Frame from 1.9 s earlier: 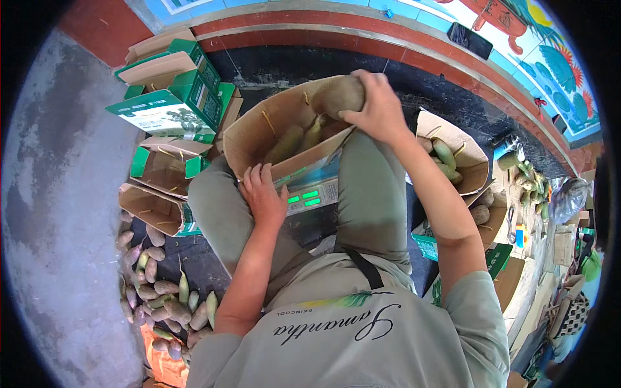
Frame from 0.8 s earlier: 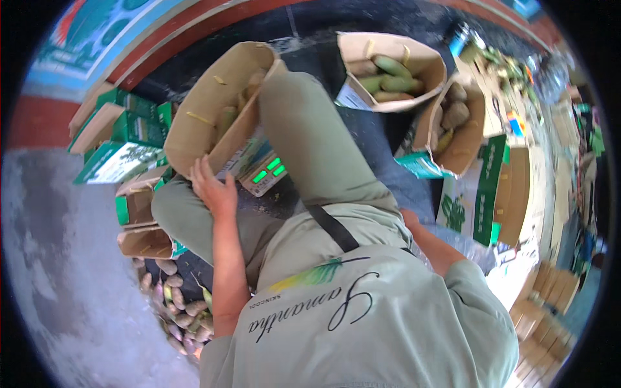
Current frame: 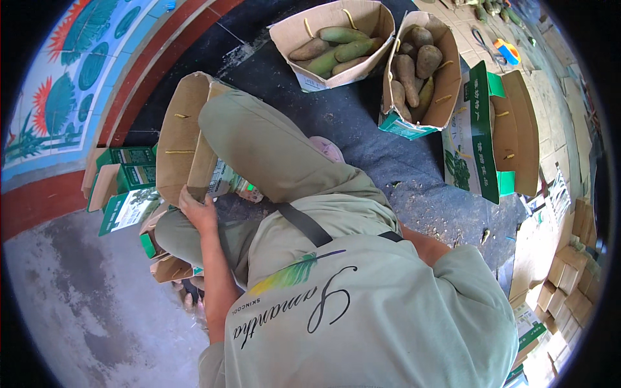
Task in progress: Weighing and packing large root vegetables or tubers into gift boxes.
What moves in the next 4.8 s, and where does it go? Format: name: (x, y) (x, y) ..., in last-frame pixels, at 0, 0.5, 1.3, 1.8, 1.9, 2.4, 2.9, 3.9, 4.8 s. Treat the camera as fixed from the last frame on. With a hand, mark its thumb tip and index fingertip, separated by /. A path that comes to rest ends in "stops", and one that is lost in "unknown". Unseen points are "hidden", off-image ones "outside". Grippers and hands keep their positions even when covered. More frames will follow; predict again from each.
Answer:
long green radish: hidden hidden hidden hidden hidden hidden hidden (350, 102) (275, 55)
right hand: (383, 216)/(386, 209) (383, 218)/(389, 208) (381, 223)/(385, 224) (369, 211)/(366, 216) (369, 205)/(365, 210) (373, 180)/(371, 185) (391, 184)/(390, 190) (347, 98)/(357, 93) (290, 47)/(292, 32)

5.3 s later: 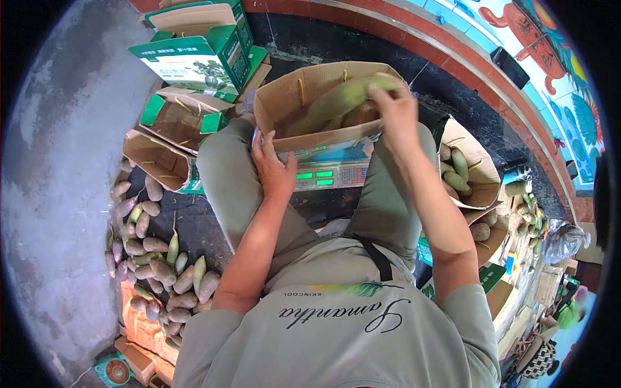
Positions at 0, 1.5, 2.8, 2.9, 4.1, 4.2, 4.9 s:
open cardboard gift box with mixed radishes: (325, 112) (328, 112) (323, 106) (323, 105) (315, 102) (317, 103) (322, 104)
long green radish: (347, 97) (300, 104) stops
open gift box with brown tubers: (482, 236) (482, 236) (463, 239) (462, 238) (491, 220) (494, 222) (498, 218)
left hand: (291, 155)/(274, 133) (285, 160)/(265, 137) (284, 160)/(258, 134) (285, 160)/(259, 133) (273, 161)/(250, 134) (275, 159)/(252, 133) (282, 160)/(260, 132)
right hand: (373, 86)/(375, 77) (431, 117)/(422, 128) (419, 233)/(415, 236) (419, 236)/(415, 239) (468, 232)/(466, 227) (478, 232)/(476, 229) (428, 206)/(434, 205)

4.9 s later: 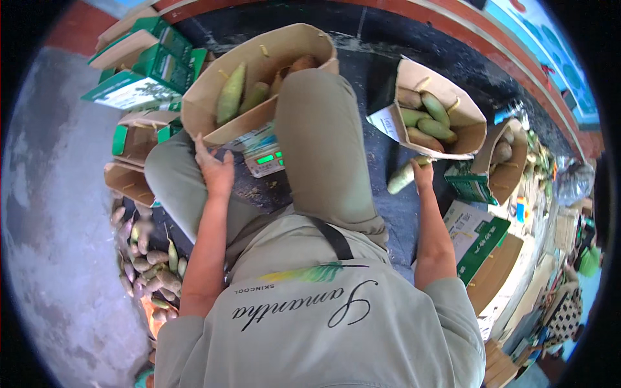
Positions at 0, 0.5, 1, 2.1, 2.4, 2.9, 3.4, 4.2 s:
open gift box with green radishes: (430, 112) (430, 112) (430, 112) (429, 113) (429, 112) (437, 98) (436, 102) (443, 99)
left hand: (229, 153)/(199, 134) (228, 154)/(201, 133) (227, 152)/(199, 132) (226, 163)/(198, 143) (225, 165)/(197, 145) (220, 166)/(195, 145) (225, 163)/(202, 144) (222, 139)/(222, 136)
right hand: (411, 161)/(419, 160) (372, 229)/(376, 226) (362, 237)/(364, 237) (429, 151)/(414, 142) (435, 146)/(420, 132) (459, 138)/(445, 134) (449, 134)/(439, 131) (286, 42)/(287, 34)

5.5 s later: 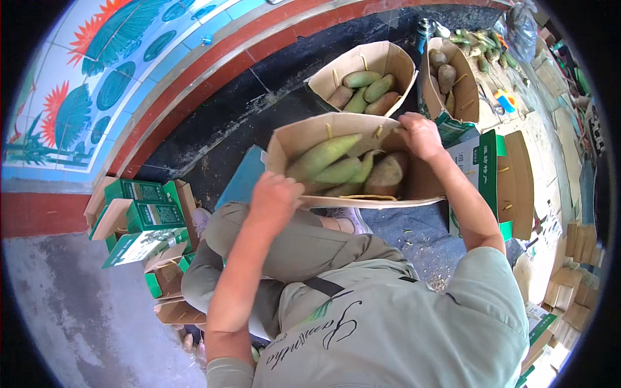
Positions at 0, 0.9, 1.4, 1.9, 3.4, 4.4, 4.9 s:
open cardboard gift box with mixed radishes: (351, 162) (414, 153) (365, 206) stops
green printed cardboard gift box: (180, 312) (180, 312) (180, 312) (188, 315) (140, 366) (208, 230) (214, 223)
left hand: (300, 203)/(297, 197) (209, 220)/(209, 211) (204, 308)/(199, 306) (219, 307)/(206, 310) outside (168, 195)/(177, 197) (217, 234)/(202, 230)
right hand: (401, 131)/(404, 126) (409, 147)/(410, 136) (333, 156)/(329, 152) (237, 159)/(232, 157) (235, 174)/(232, 172) (258, 142)/(256, 134) (263, 146)/(260, 134)

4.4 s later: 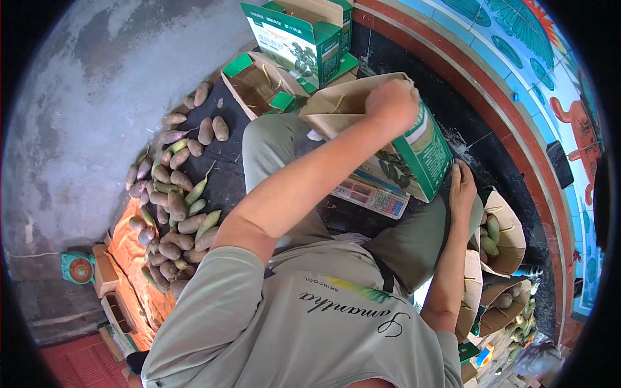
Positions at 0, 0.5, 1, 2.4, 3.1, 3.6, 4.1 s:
green printed cardboard gift box: (383, 136) (380, 134) (387, 132) (382, 138) (397, 132) (385, 127) (401, 131)
left hand: (419, 91)/(410, 97) (365, 139)/(359, 118) (361, 131)/(358, 121) (371, 150)/(373, 145) (238, 222)/(239, 222) (292, 309)/(289, 305) (301, 308)/(298, 304)
right hand: (459, 166)/(461, 160) (454, 170)/(459, 163) (459, 174)/(464, 165) (415, 163)/(414, 157) (412, 147)/(416, 143) (407, 141)/(406, 127) (451, 139)/(452, 126)

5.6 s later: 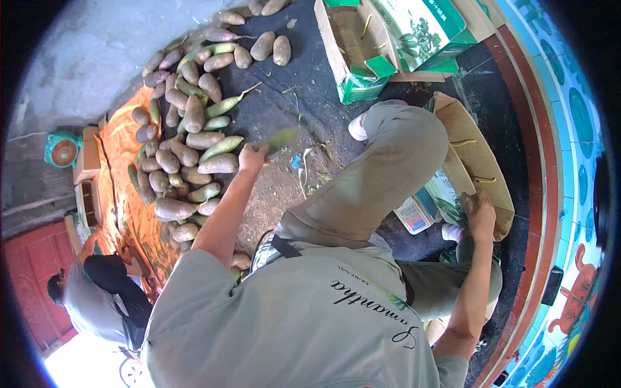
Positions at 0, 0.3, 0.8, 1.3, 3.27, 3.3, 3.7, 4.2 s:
tapered green radish: (278, 142) (338, 66) (481, 158) hidden hidden hidden hidden hidden
left hand: (268, 148)/(262, 148) (319, 74)/(314, 70) (486, 148)/(483, 131) (464, 163)/(466, 156) (288, 269)/(287, 264) (288, 269)/(287, 264) (292, 273)/(292, 268) (294, 274)/(294, 269)
right hand: (470, 200)/(478, 188) (464, 191)/(469, 182) (459, 184)/(463, 183) (462, 184)/(464, 179) (470, 185)/(480, 176) (470, 186)/(480, 177) stops

